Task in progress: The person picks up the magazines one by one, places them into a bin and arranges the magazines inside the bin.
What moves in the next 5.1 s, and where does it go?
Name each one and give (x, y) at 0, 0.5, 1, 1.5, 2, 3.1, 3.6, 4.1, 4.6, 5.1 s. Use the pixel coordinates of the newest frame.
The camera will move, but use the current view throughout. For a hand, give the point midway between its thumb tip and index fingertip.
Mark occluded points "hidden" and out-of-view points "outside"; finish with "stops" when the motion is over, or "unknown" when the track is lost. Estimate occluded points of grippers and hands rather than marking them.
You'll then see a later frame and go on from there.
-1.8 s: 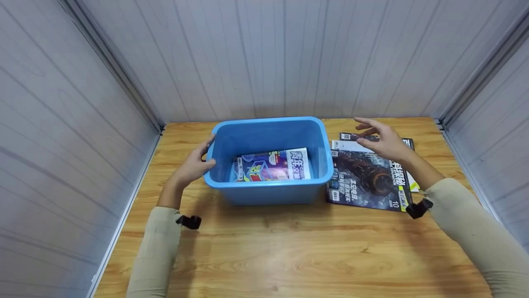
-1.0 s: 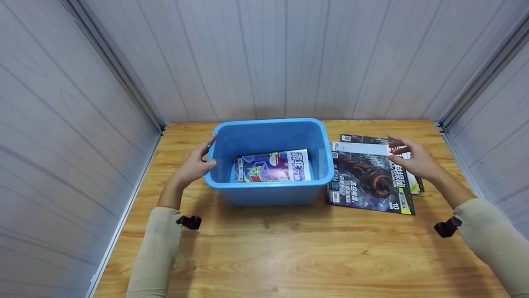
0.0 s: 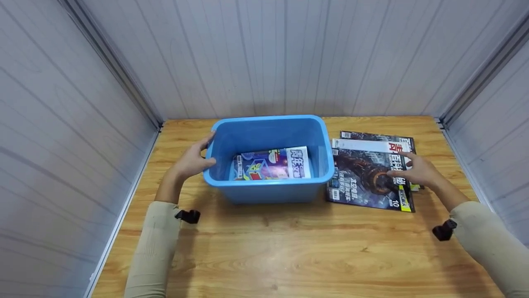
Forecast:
dark magazine with spacecraft cover: (369, 180) (369, 180) (369, 180) (369, 180) (369, 180) (369, 177) (367, 174) (370, 169) (375, 163) (382, 146)
right hand: (391, 161) (387, 168) (388, 172) (390, 170) (389, 170) (383, 166) (385, 165) (388, 159) (394, 153) (406, 138)

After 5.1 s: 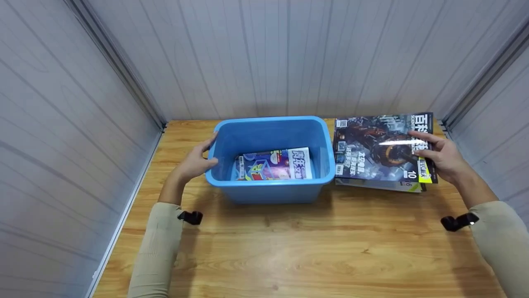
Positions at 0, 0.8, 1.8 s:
dark magazine with spacecraft cover: (384, 147) (392, 126) (391, 109)
right hand: (408, 140) (418, 121) (416, 109)

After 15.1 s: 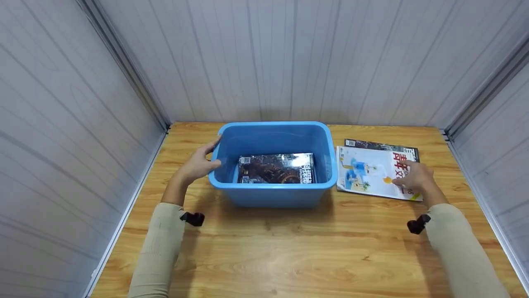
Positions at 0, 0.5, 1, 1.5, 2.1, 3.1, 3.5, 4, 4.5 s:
white magazine with red title: (379, 172) (379, 172) (378, 173) (379, 173) (378, 171) (377, 170) (378, 165) (379, 162) (382, 150)
right hand: (396, 170) (396, 171) (397, 170) (396, 170) (400, 168) (399, 165) (400, 159) (400, 157) (405, 145)

